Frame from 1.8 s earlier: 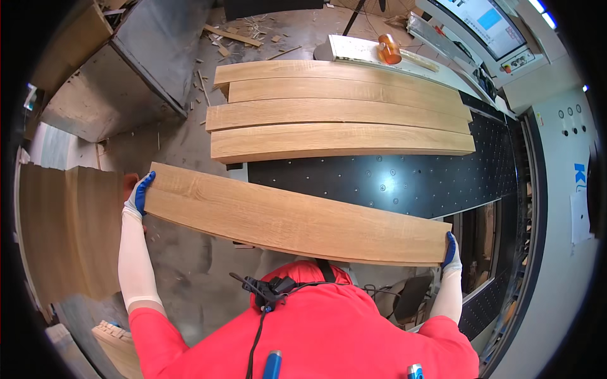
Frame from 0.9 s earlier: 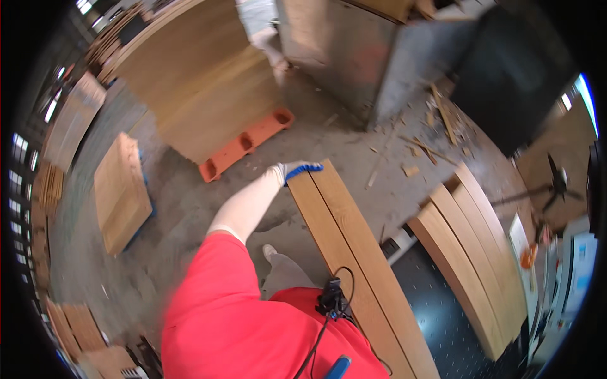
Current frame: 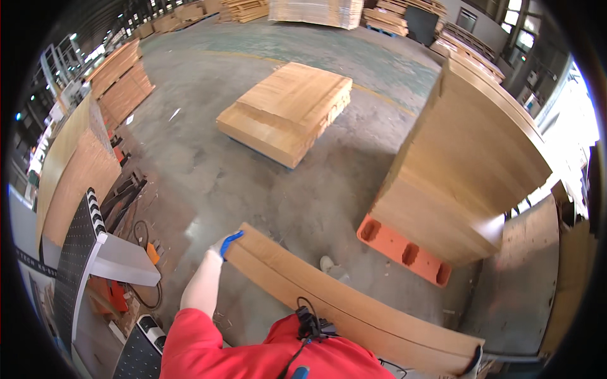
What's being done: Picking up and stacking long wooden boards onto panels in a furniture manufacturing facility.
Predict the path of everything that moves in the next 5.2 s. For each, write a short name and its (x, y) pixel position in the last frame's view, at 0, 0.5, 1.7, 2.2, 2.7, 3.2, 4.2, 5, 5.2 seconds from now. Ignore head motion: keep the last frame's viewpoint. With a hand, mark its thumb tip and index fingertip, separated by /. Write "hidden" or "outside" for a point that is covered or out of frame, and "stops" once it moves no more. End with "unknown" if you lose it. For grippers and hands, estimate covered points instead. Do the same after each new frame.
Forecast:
bundle of long wooden boards: (349, 300) (291, 180) (190, 78) (182, 68) (201, 54) (222, 45) (264, 69) (256, 74) (256, 74)
bundle of long wooden boards: (340, 320) (326, 235) (208, 121) (187, 104) (194, 85) (209, 71) (248, 82) (250, 87) (250, 87)
left hand: (240, 232)/(247, 234) (185, 242)/(192, 242) (136, 117)/(141, 119) (149, 81)/(152, 84) (184, 50)/(186, 54) (237, 32)/(237, 37) (290, 57)/(289, 60) (293, 62)/(292, 63) (294, 60)/(293, 63)
right hand: (481, 340)/(470, 335) (421, 131)/(416, 138) (268, 56)/(271, 60) (240, 57)/(242, 61) (230, 62)/(231, 69) (198, 74)/(199, 80) (224, 99)/(225, 104) (230, 103)/(231, 105) (227, 103)/(229, 106)

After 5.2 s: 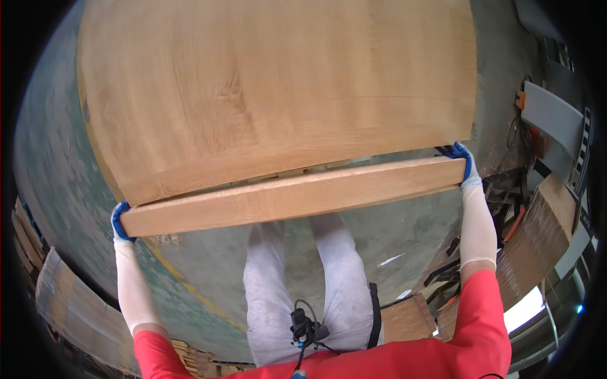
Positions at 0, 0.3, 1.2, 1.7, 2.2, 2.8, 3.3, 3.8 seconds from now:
bundle of long wooden boards: (296, 197) (311, 249) (436, 250) (492, 187) (515, 123) (512, 72) (472, 45) (423, 22)
left hand: (118, 207)/(127, 199) (131, 249)/(143, 241) outside/(403, 357) (551, 146)/(537, 134) (573, 162)/(558, 134) (499, 212)/(483, 193) (469, 197)/(453, 183) (435, 190)/(426, 180)
right hand: (457, 143)/(443, 142) (466, 202)/(454, 199) (521, 235)/(516, 229) (549, 223)/(544, 216) (573, 112)/(567, 108) unknown

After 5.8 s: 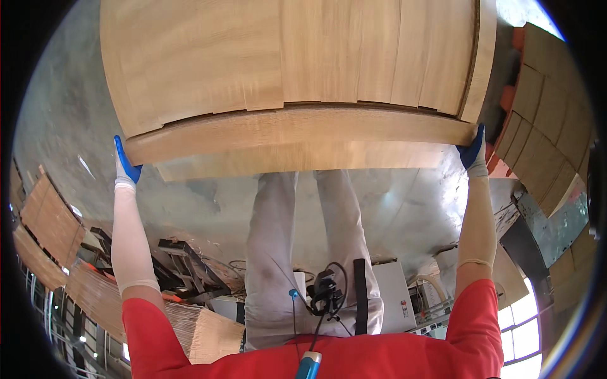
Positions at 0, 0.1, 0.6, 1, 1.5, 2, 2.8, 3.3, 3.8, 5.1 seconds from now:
bundle of long wooden boards: (303, 126) (300, 129) (298, 132) (299, 128) (292, 125) (293, 121) (297, 120) (289, 120) (289, 120) hidden
left hand: (115, 138)/(131, 134) (115, 143)/(130, 138) (111, 145)/(130, 139) (135, 156)/(160, 139) (134, 144)/(151, 128) (133, 150)/(154, 129) (142, 140)/(153, 129) (180, 189)/(192, 192) (200, 281)/(203, 264) unknown
right hand: (481, 125)/(467, 121) (480, 125)/(468, 120) (481, 128)/(472, 121) (469, 140)/(444, 122) (473, 125)/(457, 111) (472, 133)/(452, 117) (467, 126)/(450, 114) (472, 73)/(484, 77) (530, 126)/(538, 118) unknown

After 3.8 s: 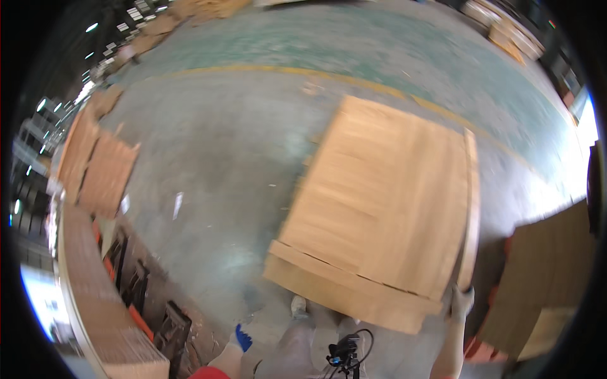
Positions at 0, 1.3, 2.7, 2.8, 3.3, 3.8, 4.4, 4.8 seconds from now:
narrow wooden strip: (472, 208) (139, 51) outside outside (241, 28) (239, 29) (212, 9) (233, 36)
left hand: (247, 332)/(252, 329) (141, 142)/(139, 137) (233, 17)/(232, 17) (237, 9)/(239, 10) (229, 39)/(234, 42) (228, 59)/(229, 63) (218, 78)/(218, 79) (215, 77)/(217, 82)
right hand: (456, 287)/(466, 284) (149, 167)/(164, 153) (231, 39)/(237, 29) (234, 32)/(240, 28) (257, 33)/(264, 30) (255, 32)/(260, 30) (238, 17)/(242, 14) (254, 34)/(262, 33)

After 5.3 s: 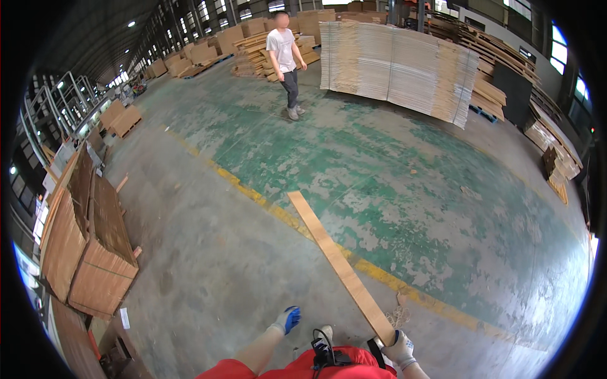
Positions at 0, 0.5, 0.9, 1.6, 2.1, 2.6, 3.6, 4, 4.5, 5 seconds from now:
narrow wooden strip: (340, 265) (334, 168) (369, 203) (424, 242) (422, 209) (476, 211) (535, 255) (556, 282) (558, 294) (567, 300)
left hand: (296, 307)/(299, 308) (380, 229)/(375, 214) (355, 261)/(340, 245) (404, 271)/(396, 268) (422, 222)/(420, 225) (472, 224)/(470, 225) (531, 251)/(526, 245) (551, 274)/(548, 270) (555, 287)/(552, 282) (565, 294)/(562, 290)
right hand: (382, 347)/(394, 336) (395, 312)/(420, 285) (436, 351)/(445, 342) (461, 327)/(465, 326) (483, 308)/(483, 311) (510, 311)/(508, 315) (531, 318)/(524, 326) (532, 329)/(526, 336) unknown

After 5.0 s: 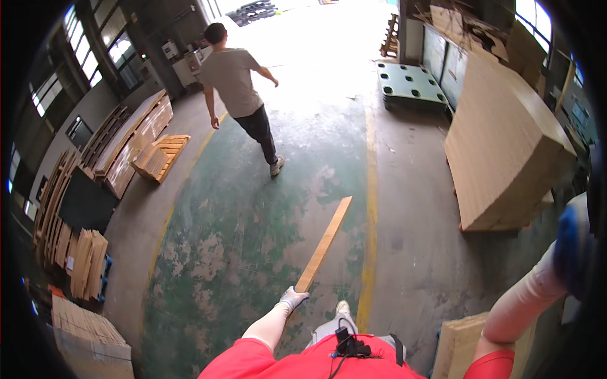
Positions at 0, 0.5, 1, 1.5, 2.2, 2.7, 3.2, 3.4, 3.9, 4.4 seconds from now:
narrow wooden strip: (319, 256) (298, 272) (285, 295) (283, 281) (290, 271) (292, 275) (323, 302) (343, 323) (405, 342) (458, 357)
left hand: (309, 295)/(297, 292) (295, 318)/(284, 316) (295, 329)/(283, 333) (294, 322)/(281, 323) (288, 318)/(276, 317) (284, 319)/(271, 315) (300, 341)/(287, 330) (310, 358)/(298, 342) (360, 365)/(357, 352) (424, 372)/(422, 359)

